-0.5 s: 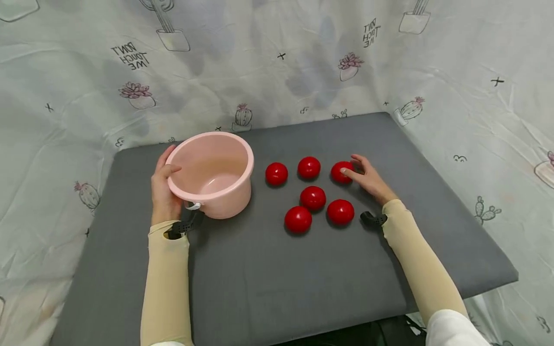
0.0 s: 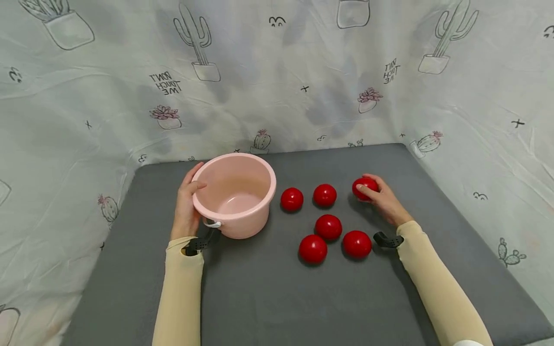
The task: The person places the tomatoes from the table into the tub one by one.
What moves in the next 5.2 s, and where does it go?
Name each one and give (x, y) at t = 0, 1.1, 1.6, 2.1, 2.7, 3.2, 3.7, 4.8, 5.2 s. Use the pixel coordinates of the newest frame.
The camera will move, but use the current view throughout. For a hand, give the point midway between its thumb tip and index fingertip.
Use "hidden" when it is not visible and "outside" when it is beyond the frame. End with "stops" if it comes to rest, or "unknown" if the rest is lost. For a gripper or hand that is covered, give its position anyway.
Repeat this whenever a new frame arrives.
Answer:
red tomato: (365, 188) (338, 120) (288, 117) (257, 135) (240, 144) (245, 155) (246, 156) (224, 169) (234, 200)
right hand: (359, 180) (333, 108) (280, 107) (248, 125) (231, 136) (235, 150) (236, 149) (210, 169) (212, 172)

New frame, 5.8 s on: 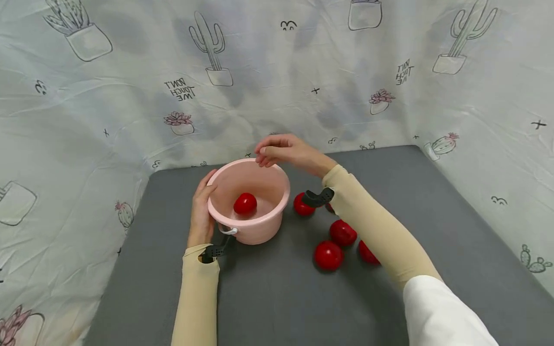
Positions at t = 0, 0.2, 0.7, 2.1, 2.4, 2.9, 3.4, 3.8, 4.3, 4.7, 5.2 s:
red tomato: (368, 253) (368, 253) (368, 253) (387, 233) (399, 210) (376, 156) (330, 126) (284, 126) (252, 139) (246, 145) (245, 151)
right hand: (255, 155) (292, 173) (370, 223) (381, 225) (402, 196) (378, 138) (327, 105) (280, 105) (246, 121) (240, 128) (233, 141)

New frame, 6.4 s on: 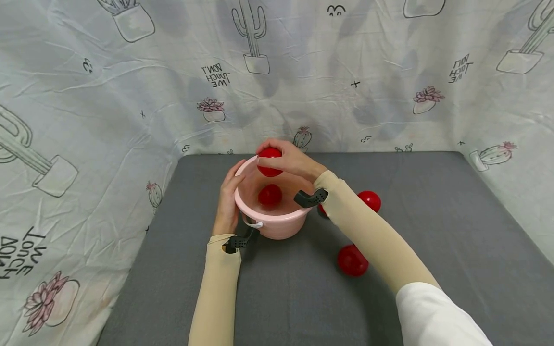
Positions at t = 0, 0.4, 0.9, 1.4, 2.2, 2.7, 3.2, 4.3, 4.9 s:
red tomato: (271, 161) (270, 163) (270, 163) (273, 179) (282, 211) stops
right hand: (254, 157) (254, 161) (253, 161) (252, 161) (260, 135) (255, 146) (259, 171) (306, 154) (367, 174)

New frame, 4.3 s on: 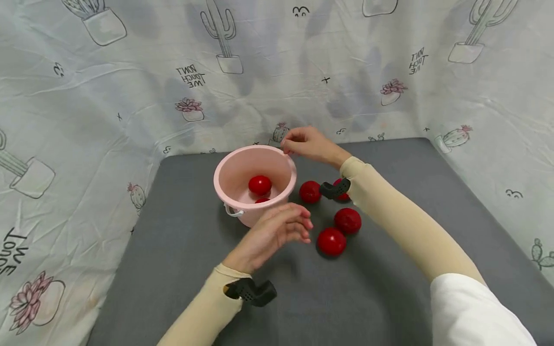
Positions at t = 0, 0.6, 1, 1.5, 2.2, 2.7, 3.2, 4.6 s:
red tomato: (342, 191) (342, 191) (343, 190) (343, 188) (340, 135) (304, 125) (270, 143) (272, 197)
left hand: (301, 209) (218, 148) (224, 159) (227, 162) stops
right hand: (280, 146) (340, 163) (341, 178) (338, 182) (333, 124) (293, 115) (258, 134) (258, 133)

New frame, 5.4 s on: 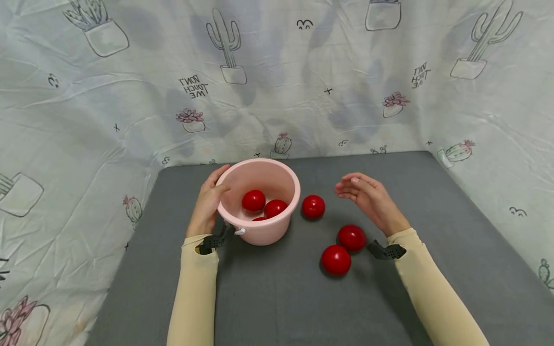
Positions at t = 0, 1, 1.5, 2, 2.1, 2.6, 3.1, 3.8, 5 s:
red tomato: (351, 238) (351, 238) (352, 233) (354, 234) (356, 234) (364, 225) (359, 174) (309, 122) (268, 159)
right hand: (344, 181) (345, 218) (338, 230) (340, 230) (343, 228) (357, 212) (353, 159) (296, 104) (251, 148)

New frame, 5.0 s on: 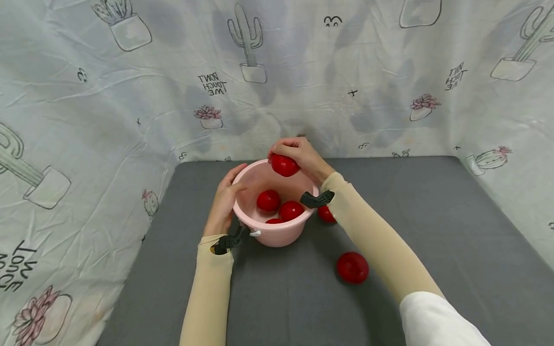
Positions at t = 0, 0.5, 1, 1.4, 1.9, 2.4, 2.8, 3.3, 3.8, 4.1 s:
red tomato: (285, 161) (284, 165) (279, 194) stops
red tomato: (326, 214) (326, 214) (326, 214) (326, 214) (326, 214) (326, 214) (331, 211) (332, 210) (343, 199) (353, 190)
right hand: (268, 149) (267, 152) (267, 153) (278, 141) (322, 159) (324, 193) (319, 205) (318, 206) (335, 190) (345, 178)

